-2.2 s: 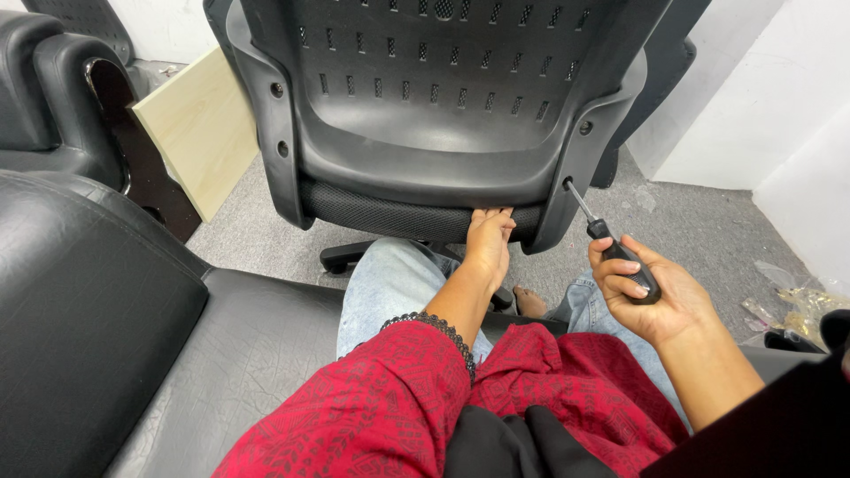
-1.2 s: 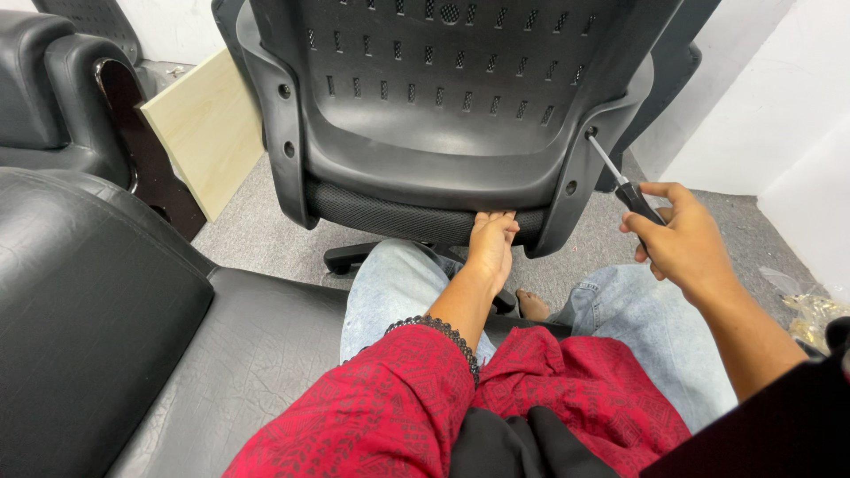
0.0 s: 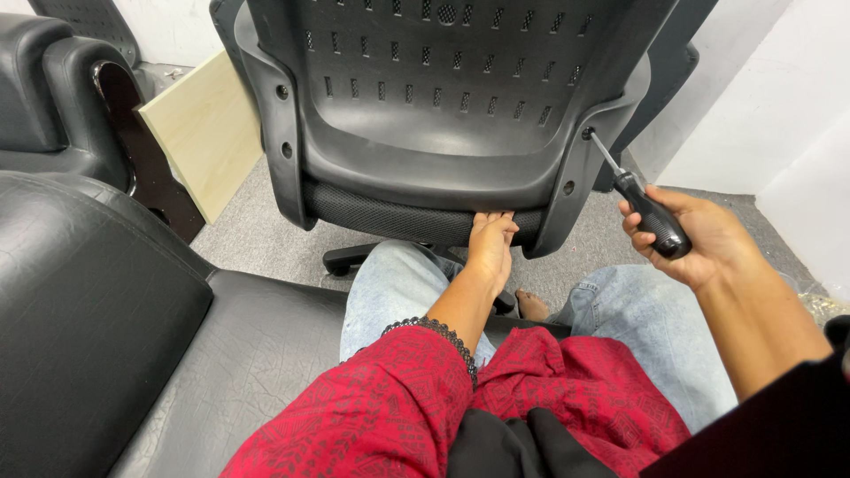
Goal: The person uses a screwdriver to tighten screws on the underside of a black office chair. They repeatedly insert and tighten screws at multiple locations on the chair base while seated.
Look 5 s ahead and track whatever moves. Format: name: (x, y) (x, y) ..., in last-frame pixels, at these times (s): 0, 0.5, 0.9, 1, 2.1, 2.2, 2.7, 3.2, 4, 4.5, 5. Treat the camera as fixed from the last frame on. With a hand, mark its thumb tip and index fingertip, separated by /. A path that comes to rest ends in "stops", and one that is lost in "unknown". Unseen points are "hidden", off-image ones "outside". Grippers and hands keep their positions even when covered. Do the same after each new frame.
black-handled screwdriver with dark tip: (637, 198) (635, 194) (627, 190) (639, 190) (637, 183) (636, 183) (648, 181) (646, 183) (638, 182) (632, 175) (630, 188)
right hand: (651, 182)/(629, 192) (632, 222)/(649, 188) (645, 196)/(640, 195) (661, 180)/(638, 184) (622, 210)/(650, 183) (630, 222)/(655, 181) (670, 179)/(661, 182) (647, 220)/(674, 189) (629, 220)/(662, 178) (650, 187)/(652, 181) (616, 222)/(643, 184)

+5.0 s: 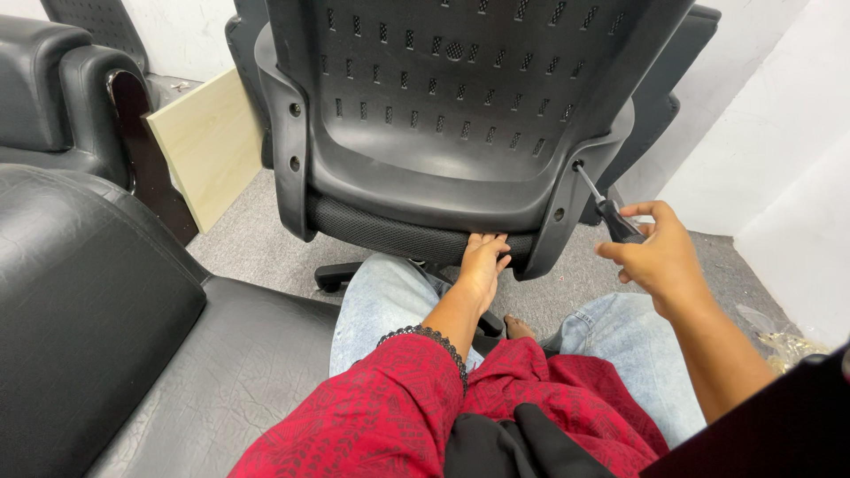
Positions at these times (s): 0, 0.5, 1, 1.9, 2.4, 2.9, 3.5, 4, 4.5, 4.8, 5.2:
black-handled screwdriver with dark tip: (612, 216) (617, 221) (615, 215) (617, 216) (596, 218) (617, 216) (605, 205) (622, 212) (630, 230) (626, 233) (628, 240)
left hand: (504, 248)/(493, 221) (501, 249)/(492, 223) (502, 249)/(487, 219) (503, 250)/(492, 220) (506, 250)/(499, 225) (508, 249)/(501, 226) (507, 249)/(500, 226) (506, 241)/(499, 228) (591, 176)/(595, 155) (627, 136)/(635, 127) (615, 146)/(633, 121)
right hand: (599, 248)/(624, 214) (638, 214)/(611, 219) (613, 232)/(631, 217) (617, 244)/(629, 219) (603, 219)/(594, 212) (639, 205)/(615, 221) (609, 212)/(613, 197) (646, 216)/(619, 216) (635, 225)/(628, 229) (630, 234)/(627, 232) (632, 240)/(626, 231)

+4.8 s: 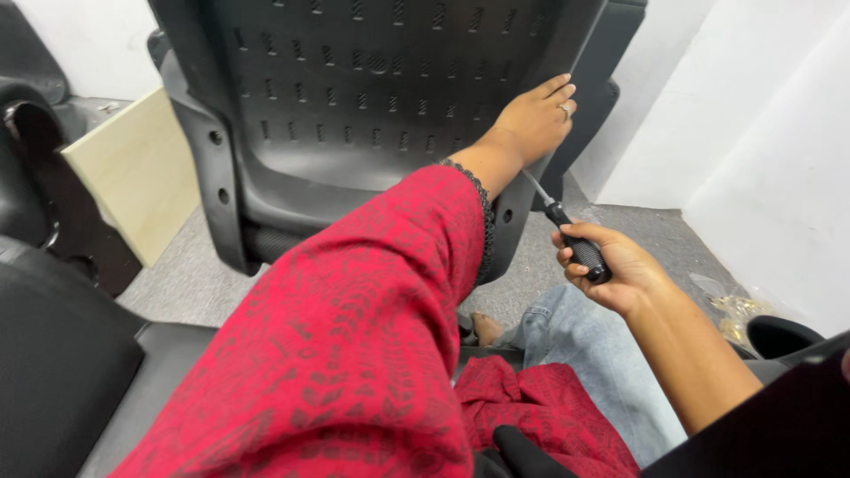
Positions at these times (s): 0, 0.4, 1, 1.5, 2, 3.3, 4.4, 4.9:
black-handled screwdriver with dark tip: (564, 226) (571, 229) (572, 228) (560, 225) (567, 227) (569, 225) (622, 268) (717, 377)
left hand: (557, 128)/(564, 119) (551, 137)/(566, 112) (564, 127)/(573, 114) (515, 155)/(533, 130) (521, 153)/(537, 126) (530, 149)/(537, 126) (587, 183)/(591, 183) (661, 354)/(664, 354)
right hand: (568, 228)/(566, 224) (570, 234)/(566, 223) (567, 233)/(560, 222) (565, 235)/(561, 222) (559, 257)/(580, 225) (564, 239)/(575, 233) (627, 286)/(618, 276) (707, 427)/(718, 409)

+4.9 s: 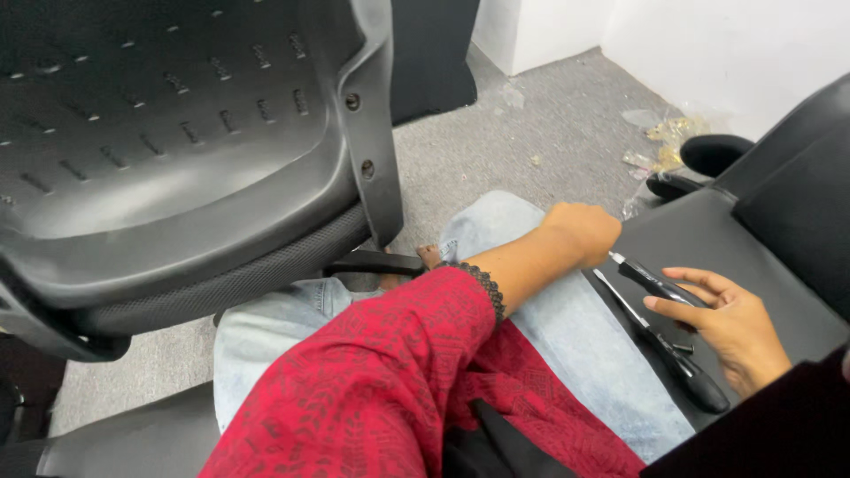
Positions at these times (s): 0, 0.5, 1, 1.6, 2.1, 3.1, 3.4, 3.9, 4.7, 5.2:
black-handled screwdriver with dark tip: (644, 278) (706, 307) (651, 296) stops
black-handled flathead screwdriver: (660, 344) (660, 344) (660, 344) (645, 309) (533, 215) (403, 185) (390, 195) (388, 195) (403, 184) (412, 182)
left hand: (597, 243)/(601, 240) (616, 293)/(622, 293) (633, 297)/(638, 297) (605, 253)/(609, 250) (422, 85)/(430, 74) (341, 46)/outside (361, 12)/outside (357, 23)/outside (355, 33)/outside (354, 41)/outside
right hand: (655, 306)/(664, 279) (708, 359)/(727, 344) (656, 343)/(673, 331) (642, 321)/(655, 301) (532, 217)/(544, 209) (417, 199)/(432, 168) (398, 207)/(419, 180) (392, 204)/(415, 183) (427, 167)/(407, 181) (423, 173)/(428, 187)

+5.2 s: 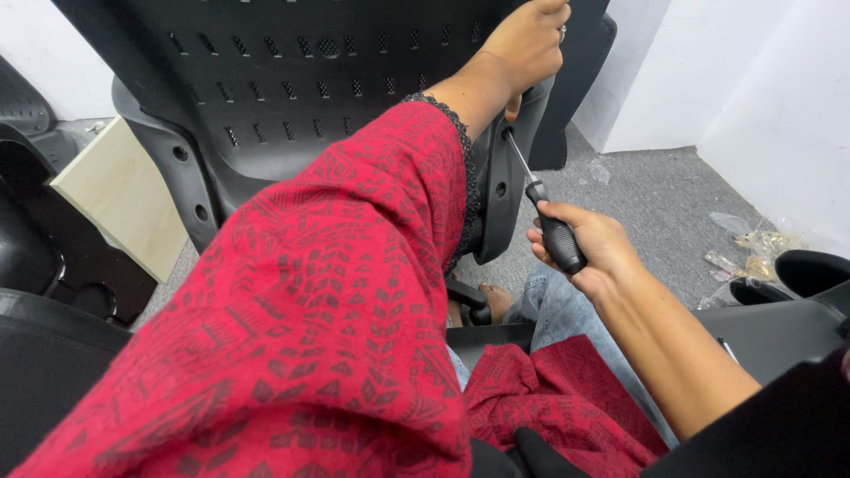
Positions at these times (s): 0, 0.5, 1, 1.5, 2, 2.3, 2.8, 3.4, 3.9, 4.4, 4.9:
black-handled flathead screwdriver: (545, 206) (539, 209) (538, 208) (537, 207) (536, 208) (536, 209) (524, 208) (519, 206) stops
left hand: (507, 96)/(534, 50) (506, 100)/(530, 52) (502, 103)/(525, 52) (503, 100)/(525, 53) (503, 104)/(524, 52) (501, 105)/(525, 53) (529, 72)/(527, 58) (501, 93)/(520, 61) (529, 73)/(527, 55) (518, 75)/(521, 51) (509, 83)/(521, 52)
right hand: (546, 205)/(544, 218) (552, 204)/(537, 213) (544, 199)/(533, 207) (542, 200)/(531, 208) (542, 200)/(530, 207) (541, 200)/(530, 208) (521, 201)/(520, 206) (516, 199)/(514, 205) (519, 203)/(509, 218) (509, 220)/(503, 224) (515, 207)/(512, 222)

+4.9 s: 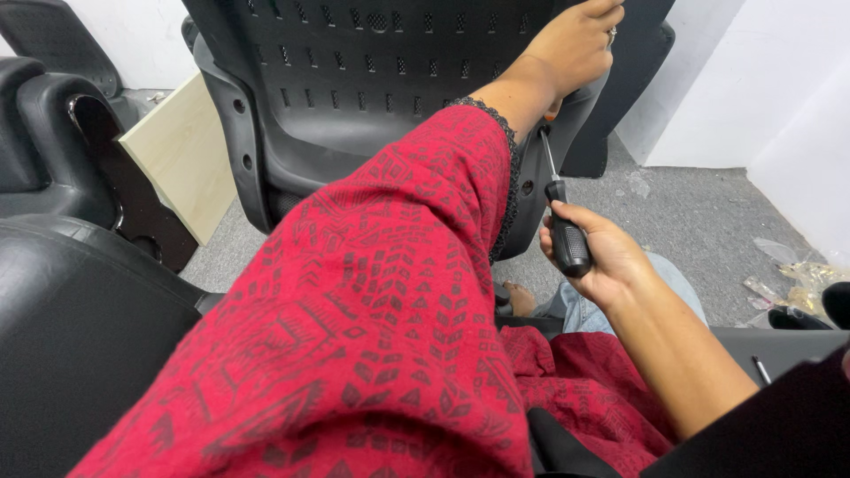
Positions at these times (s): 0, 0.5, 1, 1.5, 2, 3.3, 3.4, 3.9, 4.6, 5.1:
black-handled flathead screwdriver: (560, 204) (561, 204) (560, 206) (569, 199) (574, 196) (585, 193) (593, 189) (584, 195) (577, 198) (575, 198)
left hand: (565, 75)/(583, 44) (547, 89)/(575, 55) (566, 74)/(585, 46) (541, 103)/(584, 58) (535, 98)/(570, 57) (554, 83)/(580, 61) (550, 83)/(578, 61) (574, 65)/(584, 53) (556, 75)/(580, 53) (544, 83)/(574, 55)
right hand: (559, 204)/(553, 218) (569, 193)/(559, 203) (547, 227)/(565, 201) (565, 216)/(572, 184) (589, 187)/(575, 179) (585, 212)/(601, 187) (594, 206)/(607, 182) (596, 190)/(586, 193) (571, 223)/(583, 192) (565, 220)/(579, 188)

